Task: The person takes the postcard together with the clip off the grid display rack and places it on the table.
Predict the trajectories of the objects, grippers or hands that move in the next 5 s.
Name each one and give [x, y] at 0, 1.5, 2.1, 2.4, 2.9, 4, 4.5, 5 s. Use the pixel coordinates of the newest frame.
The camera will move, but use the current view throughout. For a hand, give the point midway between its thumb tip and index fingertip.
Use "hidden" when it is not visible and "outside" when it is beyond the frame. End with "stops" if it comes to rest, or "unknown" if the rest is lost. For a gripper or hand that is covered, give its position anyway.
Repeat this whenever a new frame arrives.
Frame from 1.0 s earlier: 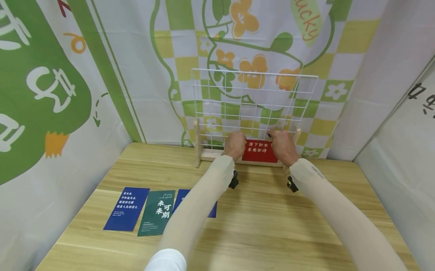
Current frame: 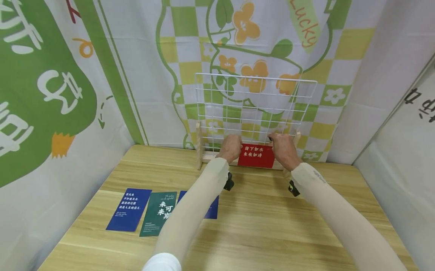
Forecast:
red postcard: [256, 156] [244, 160] [238, 161] [236, 161] [232, 163] [223, 169] [220, 172] [217, 176]
small blue clip: [271, 139] [272, 142] [273, 143] [274, 144] [277, 147] [286, 157] [291, 162] [297, 166]
left hand: [235, 148] [220, 151] [213, 151] [211, 152] [208, 154] [199, 160] [194, 163] [191, 167]
right hand: [263, 137] [266, 141] [266, 142] [265, 142] [269, 146] [279, 157] [282, 161] [288, 163]

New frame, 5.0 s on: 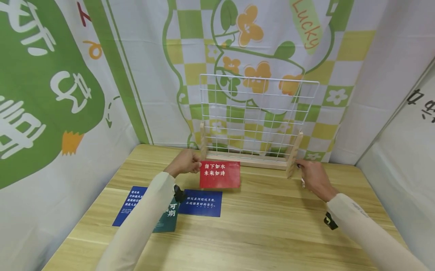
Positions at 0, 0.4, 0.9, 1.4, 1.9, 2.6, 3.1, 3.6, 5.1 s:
red postcard: [220, 175] [217, 178] [213, 182] [209, 189] [205, 199] [202, 211] [200, 221] [198, 229] [198, 243]
small blue clip: [299, 166] [303, 168] [310, 172] [317, 174] [324, 178] [329, 181] [332, 185] [330, 186] [328, 191]
left hand: [195, 166] [193, 168] [188, 173] [184, 180] [179, 188] [176, 198] [175, 206] [173, 213] [172, 227]
right hand: [290, 163] [292, 165] [300, 169] [309, 170] [314, 174] [321, 177] [324, 181] [320, 182] [320, 188]

